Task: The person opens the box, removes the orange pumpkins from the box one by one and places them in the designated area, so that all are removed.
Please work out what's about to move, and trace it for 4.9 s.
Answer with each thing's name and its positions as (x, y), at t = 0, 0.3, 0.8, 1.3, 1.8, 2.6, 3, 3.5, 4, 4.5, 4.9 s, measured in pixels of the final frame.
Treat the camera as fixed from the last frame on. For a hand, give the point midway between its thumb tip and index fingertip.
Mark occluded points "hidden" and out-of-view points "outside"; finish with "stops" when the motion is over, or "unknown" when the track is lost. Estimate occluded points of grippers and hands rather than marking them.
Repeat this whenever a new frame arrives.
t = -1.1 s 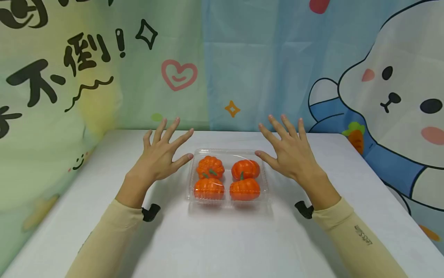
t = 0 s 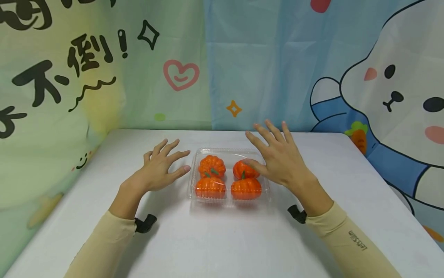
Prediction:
left hand: (195, 160) (197, 165) (197, 170) (195, 177) (195, 182) (197, 185) (193, 188) stops
right hand: (250, 147) (248, 150) (241, 155) (230, 164) (224, 172) (218, 186) (212, 191) (210, 193) (210, 197) (213, 194) (212, 192)

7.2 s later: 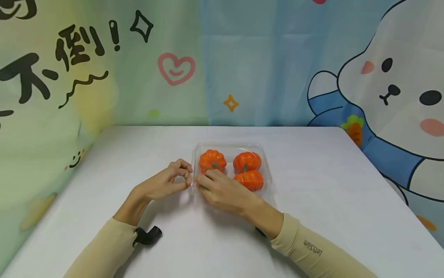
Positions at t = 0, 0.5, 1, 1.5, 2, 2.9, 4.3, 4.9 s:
right hand: (208, 184) (207, 183) (204, 180) (205, 178) (206, 178) (230, 177) (254, 176) (257, 177)

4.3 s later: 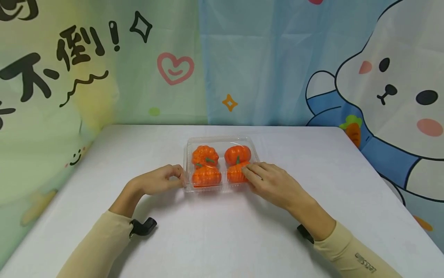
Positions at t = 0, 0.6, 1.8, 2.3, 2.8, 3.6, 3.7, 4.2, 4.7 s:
right hand: (251, 174) (253, 175) (267, 137) (266, 127) (266, 123) (259, 133) (259, 134) (258, 138) (257, 141)

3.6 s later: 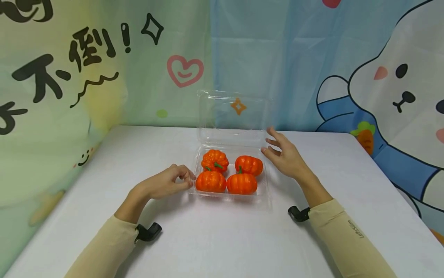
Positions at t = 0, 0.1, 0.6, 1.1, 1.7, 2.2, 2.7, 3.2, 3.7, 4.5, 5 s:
small orange pumpkin: (249, 166) (249, 166) (249, 166) (249, 166) (249, 166) (249, 166) (249, 166) (249, 166) (251, 169) (253, 161) (258, 152)
right hand: (269, 138) (268, 139) (268, 143) (266, 146) (265, 148) (262, 148) (253, 157) (254, 165) (253, 171) (254, 167) (258, 158)

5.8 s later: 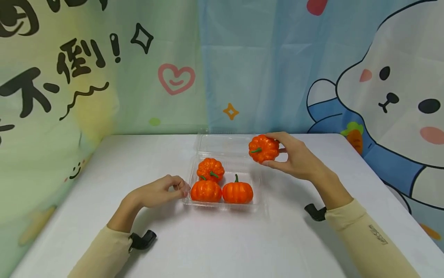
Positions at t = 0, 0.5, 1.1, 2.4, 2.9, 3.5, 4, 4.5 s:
small orange pumpkin: (264, 149) (273, 146) (285, 144) (301, 145) (301, 146) (307, 146) stops
right hand: (269, 152) (280, 147) (291, 145) (306, 144) (307, 144) (313, 144) stops

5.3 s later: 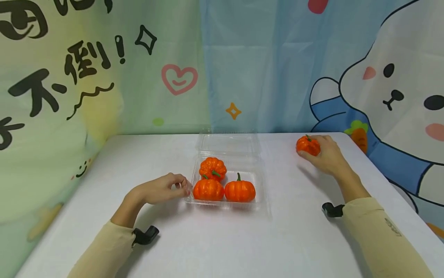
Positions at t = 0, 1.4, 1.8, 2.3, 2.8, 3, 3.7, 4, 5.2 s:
right hand: (307, 145) (286, 150) (282, 151) (276, 156) (270, 160) (267, 160) (258, 165) (256, 168) (250, 178)

